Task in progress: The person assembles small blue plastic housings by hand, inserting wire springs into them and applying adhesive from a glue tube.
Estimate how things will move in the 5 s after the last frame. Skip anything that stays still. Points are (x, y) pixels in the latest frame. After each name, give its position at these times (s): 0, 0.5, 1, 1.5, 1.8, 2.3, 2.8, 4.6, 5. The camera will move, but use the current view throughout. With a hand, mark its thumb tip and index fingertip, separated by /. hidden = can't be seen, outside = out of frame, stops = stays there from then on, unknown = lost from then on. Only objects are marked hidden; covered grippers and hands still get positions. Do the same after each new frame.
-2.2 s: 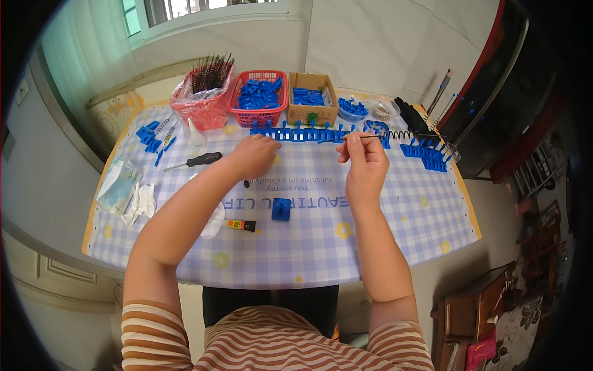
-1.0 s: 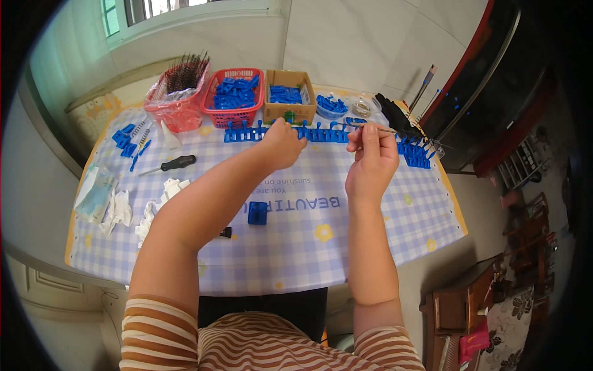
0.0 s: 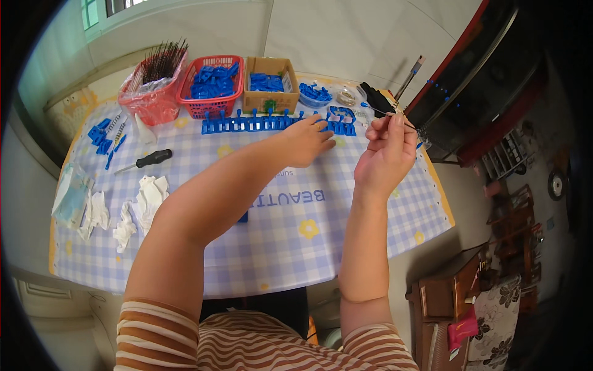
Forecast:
black coiled wire spring with blue tip: (419, 135) (381, 115) (376, 117) (388, 124) (393, 125) (396, 128) (400, 132) (297, 133) (293, 138)
left hand: (316, 150)/(330, 141) (276, 138)/(288, 129) (220, 192)/(231, 174) (206, 188)/(217, 177) (205, 185)/(215, 176) unknown
right hand: (400, 116)/(390, 117) (341, 111)/(334, 117) (350, 119)/(347, 128) (361, 120)/(357, 129) (365, 119)/(360, 127) (368, 120)/(363, 127) (376, 123)/(371, 127) (257, 170)/(257, 172) (252, 175)/(253, 177)

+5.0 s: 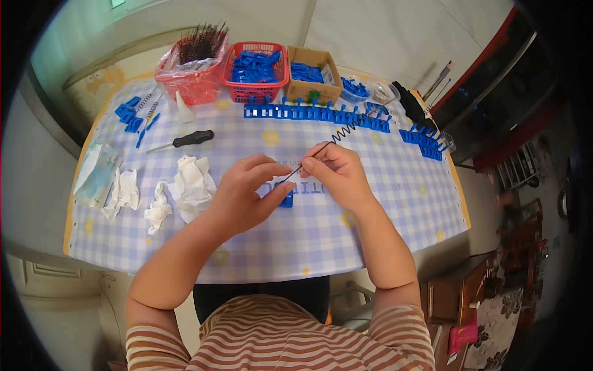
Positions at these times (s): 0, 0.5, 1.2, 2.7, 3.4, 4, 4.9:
black coiled wire spring with blue tip: (347, 130) (337, 129) (351, 121) (274, 92) (273, 88) (274, 88) (279, 81)
left hand: (288, 187)/(288, 172) (283, 177)/(288, 183) (285, 181)/(286, 182) (250, 150)/(258, 151) stops
right hand: (305, 161)/(303, 163) (299, 167)/(299, 167) (311, 153)/(312, 158) (359, 203)/(349, 186) (424, 168)/(426, 156) (416, 157)/(422, 149) (433, 166)/(441, 163)

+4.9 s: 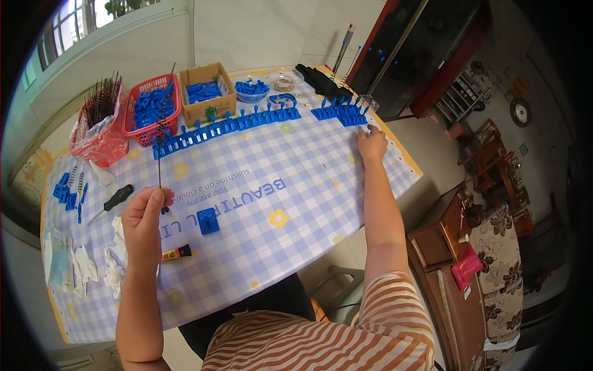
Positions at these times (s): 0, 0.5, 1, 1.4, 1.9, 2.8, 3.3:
black coiled wire spring with blue tip: (163, 119) (162, 119) (162, 118) (148, 110) (128, 111) (104, 117) (109, 111)
left hand: (157, 193)/(168, 194) (157, 193)/(168, 194) (157, 193)/(167, 192) (149, 188)/(159, 184) (137, 179)/(147, 172) (121, 180)/(130, 174) (125, 182)/(134, 175)
right hand: (361, 132)/(369, 126) (355, 134)/(363, 127) (349, 133)/(352, 128) (352, 130)/(354, 127) (291, 156)/(284, 147) (277, 153)/(266, 146) (304, 125)/(299, 116)

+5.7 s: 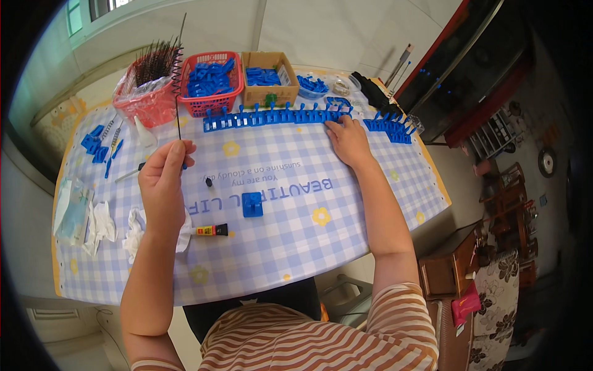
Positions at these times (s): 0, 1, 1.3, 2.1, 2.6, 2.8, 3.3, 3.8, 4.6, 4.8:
black coiled wire spring with blue tip: hidden (183, 73) (183, 71) (188, 69) (187, 69) (186, 69) hidden hidden (317, 128) (320, 128)
right hand: (330, 131)/(329, 123) (303, 139)/(303, 125) (292, 136)/(291, 122) (275, 137)/(275, 124) (258, 137)/(258, 123) (251, 138)/(251, 125) (235, 140)/(232, 127) (256, 133)/(249, 122) (282, 152)/(272, 158) (283, 151)/(273, 157)

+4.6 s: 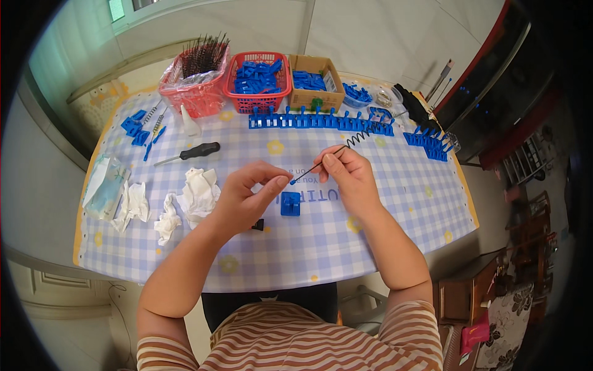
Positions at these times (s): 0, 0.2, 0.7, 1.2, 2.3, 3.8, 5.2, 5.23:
black coiled wire spring with blue tip: (361, 136) (364, 136) (362, 140) (342, 142) (330, 165) (350, 128) (343, 147) (344, 148)
left hand: (282, 180)/(286, 178) (288, 187)/(289, 182) (288, 187)/(287, 186) (285, 185)/(286, 190) (294, 217)/(294, 222) (255, 160)/(257, 151) (340, 104)/(339, 100) (340, 104)/(339, 100)
right hand: (326, 156)/(316, 160) (327, 155)/(316, 160) (322, 160)/(316, 167) (316, 165)/(310, 174) (346, 149)/(347, 138) (335, 135)/(328, 139) (327, 157)/(325, 160) (328, 157)/(325, 161)

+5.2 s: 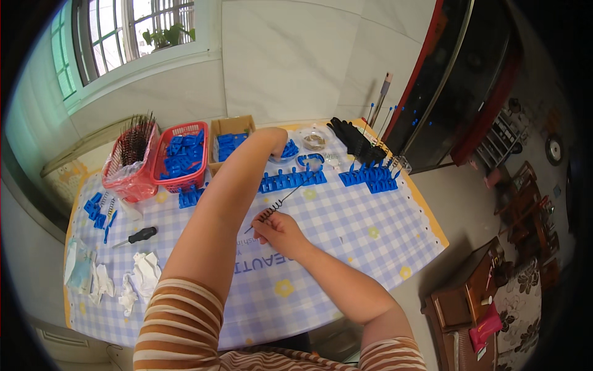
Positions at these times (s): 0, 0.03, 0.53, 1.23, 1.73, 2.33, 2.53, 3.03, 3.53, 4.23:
black coiled wire spring with blue tip: (270, 211) (270, 211) (273, 209) (282, 197) (237, 216) (238, 234) (237, 237) (237, 241) (231, 245) (234, 238)
small blue plastic cap: hidden hidden hidden (189, 250) (193, 252) (204, 266) (203, 266) (204, 267) (204, 266) (206, 259)
left hand: (275, 157)/(274, 154) (275, 157)/(274, 154) (283, 139)/(281, 138) (180, 244)/(186, 246) (183, 249)/(190, 244) (196, 269)/(203, 253) (195, 271)/(200, 253) (195, 271)/(197, 256) (190, 264)/(199, 257) (195, 266)/(205, 261)
right hand: (254, 224)/(254, 227) (255, 224)/(254, 227) (256, 223)/(256, 226) (268, 208)/(267, 211) (218, 228)/(216, 227) (214, 254)/(213, 253) (214, 256)/(213, 255) (214, 259)/(210, 258) (210, 263)/(206, 261) (213, 254)/(208, 252)

